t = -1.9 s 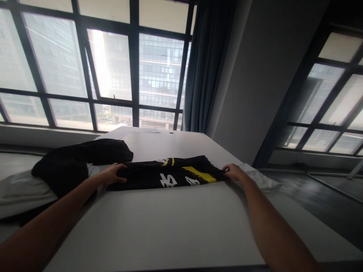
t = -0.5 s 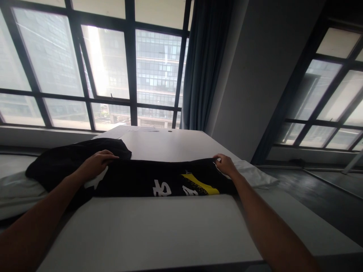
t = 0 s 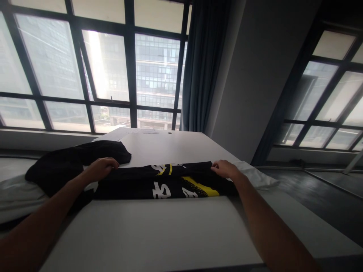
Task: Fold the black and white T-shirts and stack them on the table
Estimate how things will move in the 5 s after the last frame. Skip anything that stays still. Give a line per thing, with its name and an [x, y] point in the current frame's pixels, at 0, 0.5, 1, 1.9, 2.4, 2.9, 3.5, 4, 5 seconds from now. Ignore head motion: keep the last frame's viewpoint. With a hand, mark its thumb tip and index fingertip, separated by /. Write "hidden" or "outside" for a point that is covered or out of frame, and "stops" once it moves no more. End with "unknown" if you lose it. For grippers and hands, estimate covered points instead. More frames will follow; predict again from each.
black T-shirt with white and yellow print: [164, 182] [164, 182] [157, 180] [154, 174] [175, 174] [176, 174] [174, 174] [174, 179] [174, 173]
left hand: [114, 169]/[118, 171] [126, 174]/[127, 170] [122, 177]/[123, 176] [138, 186]/[139, 187] [166, 195]/[164, 196] [164, 205]/[165, 206] [170, 208]/[170, 207] [165, 208]/[164, 208] [170, 196]/[175, 195]
right hand: [212, 171]/[213, 171] [200, 179]/[203, 175] [192, 159]/[191, 159] [167, 167]/[171, 163] [187, 167]/[185, 166] [189, 184]/[187, 182] [193, 205]/[187, 201] [202, 202]/[197, 202] [178, 193]/[170, 187]

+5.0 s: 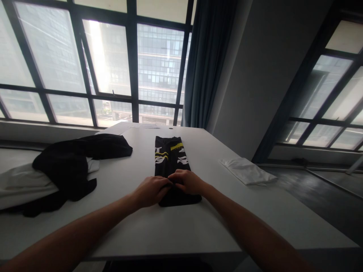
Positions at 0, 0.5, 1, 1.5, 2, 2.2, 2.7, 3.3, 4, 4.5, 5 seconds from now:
black T-shirt with white and yellow print: [173, 166] [172, 166] [172, 168] [171, 172] [170, 172] [172, 174] [170, 169] stops
left hand: [169, 187]/[174, 187] [177, 196]/[173, 166] [159, 195]/[169, 179] [148, 206]/[159, 200] [153, 186]/[159, 188] [155, 187]/[158, 187] [156, 173]/[155, 163] [154, 169]/[155, 166] [154, 171]/[154, 170] [152, 169]/[152, 169] [167, 182]/[164, 169]
right hand: [177, 185]/[169, 180] [175, 171]/[174, 167] [175, 174]/[177, 173] [195, 182]/[184, 178] [191, 186]/[187, 186] [192, 188]/[189, 187] [182, 169]/[184, 166] [184, 167]/[184, 164] [182, 169]/[181, 166] [185, 171]/[183, 169] [174, 175]/[177, 166]

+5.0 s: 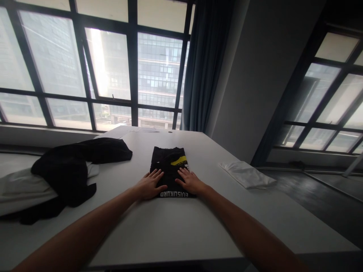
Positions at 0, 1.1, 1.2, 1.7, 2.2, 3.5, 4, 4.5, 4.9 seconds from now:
black T-shirt with white and yellow print: [171, 172] [171, 171] [171, 171] [170, 174] [170, 188] [168, 187] [170, 185] [172, 185] [173, 186]
left hand: [168, 186]/[164, 172] [147, 190]/[158, 182] [148, 193]/[158, 186] [152, 170]/[154, 173] [157, 175]/[153, 166] [165, 179]/[162, 169] [170, 191]/[170, 178] [166, 191]/[163, 174] [167, 193]/[166, 175]
right hand: [175, 179]/[177, 169] [194, 189]/[183, 178] [193, 189]/[183, 182] [191, 173]/[188, 172] [182, 170]/[182, 167] [178, 172]/[184, 165] [173, 178]/[178, 170] [178, 174]/[183, 170] [180, 172]/[181, 171]

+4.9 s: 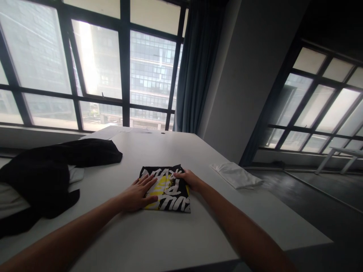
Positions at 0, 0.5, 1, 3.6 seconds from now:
black T-shirt with white and yellow print: [165, 189] [196, 170] [199, 171] [211, 157]
left hand: [158, 198]/[158, 178] [158, 190]/[155, 177] [158, 192]/[155, 181] [94, 163]/[94, 164]
right hand: [172, 174]/[173, 174] [207, 158]/[207, 154] [209, 161]/[209, 155] [190, 169]/[192, 168]

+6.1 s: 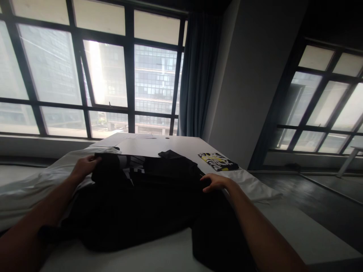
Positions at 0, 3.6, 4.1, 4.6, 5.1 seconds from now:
black Nike T-shirt: [150, 200] [157, 178] [156, 181] stops
right hand: [203, 192]/[200, 180] [203, 178]/[205, 181] [208, 177]/[206, 176] [206, 173]/[209, 180] [211, 179]/[210, 175]

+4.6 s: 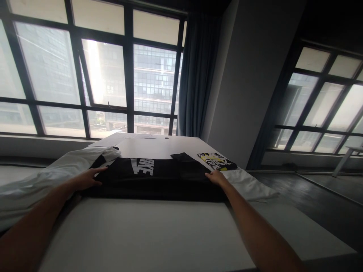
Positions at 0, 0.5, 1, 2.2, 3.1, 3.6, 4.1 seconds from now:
black Nike T-shirt: [154, 180] [154, 180] [155, 182] [151, 179] [153, 210] [150, 208] [152, 213]
left hand: [104, 183]/[107, 168] [97, 186]/[102, 178] unknown
right hand: [205, 172]/[208, 179] [210, 178]/[210, 174] [204, 184]/[204, 174] [192, 177]/[192, 170] [196, 175]/[200, 179] [185, 165]/[188, 160] unknown

